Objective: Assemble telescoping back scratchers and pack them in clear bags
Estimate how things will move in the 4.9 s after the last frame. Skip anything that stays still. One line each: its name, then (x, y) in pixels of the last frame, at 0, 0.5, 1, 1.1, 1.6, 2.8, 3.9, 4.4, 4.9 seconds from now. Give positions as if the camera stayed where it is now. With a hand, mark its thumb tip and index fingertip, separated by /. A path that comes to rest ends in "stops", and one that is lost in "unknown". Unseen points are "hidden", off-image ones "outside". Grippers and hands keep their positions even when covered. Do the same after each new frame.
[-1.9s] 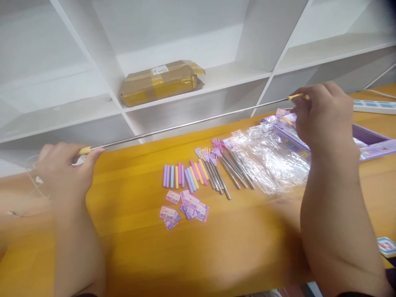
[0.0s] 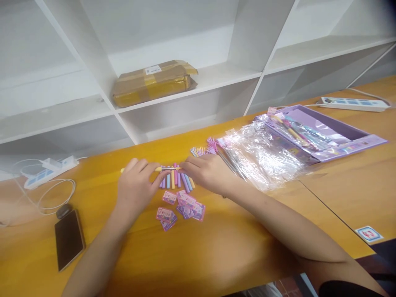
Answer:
yellow telescoping back scratcher: (164, 168) (163, 168) (168, 168) (169, 167) (170, 170) (181, 141) (184, 147) (182, 147) (181, 145)
left hand: (165, 170)/(159, 170) (164, 171)/(157, 171) (167, 169)/(166, 168) (167, 170)/(169, 168) (170, 172)/(172, 171) (128, 157)/(129, 159) (135, 159)/(136, 161) (135, 158)/(137, 161) (135, 157)/(137, 158)
right hand: (183, 169)/(187, 171) (180, 171)/(184, 171) (184, 170)/(187, 170) (185, 169)/(187, 170) (182, 172)/(185, 172) (254, 123)/(245, 123) unknown

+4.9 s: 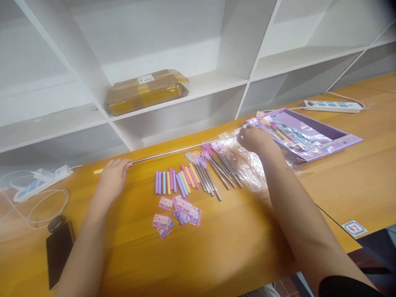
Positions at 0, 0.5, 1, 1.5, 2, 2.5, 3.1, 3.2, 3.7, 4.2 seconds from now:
yellow telescoping back scratcher: (176, 151) (173, 155) (167, 176) (167, 175) (167, 178) (165, 176) (163, 175) (163, 174) (160, 169) (166, 149)
left hand: (130, 164)/(132, 166) (146, 166)/(147, 166) (161, 181)/(167, 177) (163, 180)/(166, 178) (165, 179)/(169, 177) (165, 178)/(167, 177) (162, 177)/(165, 176) (162, 176)/(165, 176) (152, 170)/(155, 171) (111, 166)/(114, 167)
right hand: (240, 136)/(241, 135) (216, 140)/(216, 140) (184, 172)/(184, 173) (177, 176)/(180, 176) (183, 179)/(178, 182) (180, 175)/(182, 176) (180, 170)/(180, 175) (179, 170)/(180, 174) (185, 160)/(184, 165) (226, 131)/(227, 133)

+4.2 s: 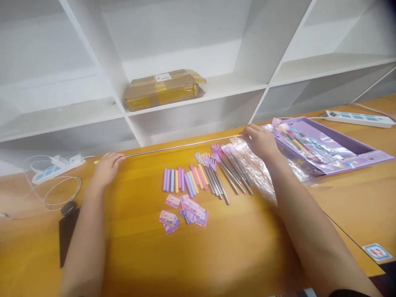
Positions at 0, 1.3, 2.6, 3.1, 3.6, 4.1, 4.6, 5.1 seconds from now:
yellow telescoping back scratcher: (178, 147) (173, 175) (180, 177) (174, 172) (178, 172) (183, 174) (195, 171) (197, 168)
clear plastic bag: hidden hidden (248, 168) (255, 154) (195, 171) (178, 179) (142, 166) (125, 164)
left hand: (123, 158)/(126, 160) (175, 173)/(175, 174) (177, 184)/(178, 183) (178, 183)/(179, 184) unknown
right hand: (241, 135)/(241, 137) (192, 170)/(191, 174) (232, 161)/(239, 157) (240, 132)/(245, 143) (198, 163)/(196, 158) (181, 175)/(180, 182) (198, 172)/(198, 181) (197, 169)/(211, 179)

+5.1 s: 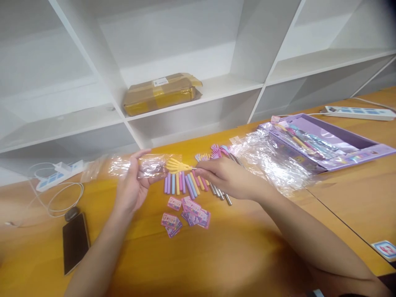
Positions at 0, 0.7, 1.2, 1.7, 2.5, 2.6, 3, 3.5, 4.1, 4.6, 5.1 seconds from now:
yellow telescoping back scratcher: (196, 169) (196, 172) (193, 180) (169, 170) (162, 177) (160, 181) (150, 173) (148, 177) (155, 168) (156, 165) (162, 167)
clear plastic bag: (126, 167) (143, 174) (155, 179) (143, 176) (146, 179) (132, 183) (119, 176) (131, 176) (145, 161) (151, 161) (158, 163)
left hand: (139, 157)/(149, 151) (168, 173)/(169, 169) (181, 179)/(182, 176) (160, 167)/(163, 164) (180, 181)/(179, 172) (184, 184)/(183, 174) (173, 175)/(171, 166) (185, 186)/(185, 177) (179, 184)/(185, 180) (173, 175)/(171, 174) (179, 180)/(175, 178)
right hand: (196, 170)/(210, 180) (194, 172)/(201, 182) (190, 182)/(186, 156) (195, 166)/(202, 176) (187, 174)/(189, 177) (185, 178)/(185, 174) (192, 169)/(192, 170) (188, 181)/(189, 179) (187, 189)/(185, 191) (195, 180)/(180, 174) (188, 201)/(187, 200)

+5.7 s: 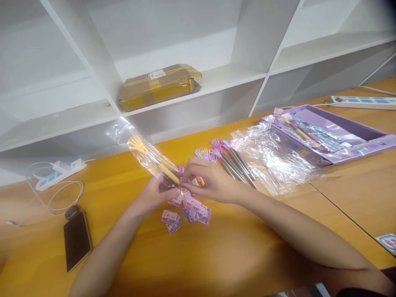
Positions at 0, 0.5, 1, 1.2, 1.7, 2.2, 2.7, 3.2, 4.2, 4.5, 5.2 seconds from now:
yellow telescoping back scratcher: (157, 163) (154, 163) (154, 167) (154, 168) (154, 170) (158, 167) (159, 171) (162, 172) (175, 213) (174, 214) (176, 219)
clear plastic bag: (148, 157) (146, 158) (142, 160) (141, 160) (136, 162) (149, 158) (148, 162) (157, 167) (177, 206) (176, 207) (177, 213)
left hand: (182, 188)/(181, 176) (183, 189)/(182, 175) (185, 189)/(185, 176) (185, 190)/(185, 178) (185, 191)/(186, 180) (184, 192)/(184, 172) (185, 196)/(185, 183) (183, 199)/(188, 186) (170, 170)/(170, 157) (169, 176)/(171, 161) (177, 177)/(173, 180)
right hand: (183, 186)/(186, 186) (182, 183)/(191, 177) (182, 189)/(190, 191) (182, 191)/(190, 193) (182, 185)/(184, 194) (181, 184)/(192, 194) (183, 185)/(185, 199) (188, 190)/(192, 201) (194, 242)/(195, 246) (192, 244)/(191, 242) (178, 190)/(186, 191)

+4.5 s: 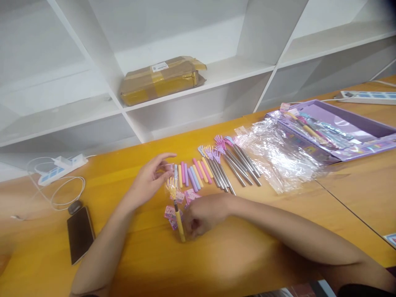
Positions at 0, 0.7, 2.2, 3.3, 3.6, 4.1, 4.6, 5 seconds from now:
yellow telescoping back scratcher: (177, 210) (180, 215) (184, 218) (189, 216) (190, 221) (196, 227) stops
clear plastic bag: (179, 203) (181, 209) (184, 210) (189, 209) (189, 213) (194, 217) (194, 221) (194, 222)
pink and purple label card: hidden hidden (192, 197) (188, 160) (185, 168) (186, 173) (185, 180) (184, 181)
left hand: (172, 172)/(175, 156) (180, 173)/(177, 176) (174, 167)/(172, 169) (168, 169)/(183, 166) (164, 167)/(180, 166) (166, 167)/(184, 167) (180, 177)/(182, 161) (179, 176)/(180, 160)
right hand: (196, 240)/(194, 238) (182, 186)/(189, 187) (198, 204)/(205, 199) (198, 166)/(199, 161) (197, 168)/(190, 166) (198, 172)/(185, 168) (196, 175)/(188, 175) (194, 179)/(183, 177)

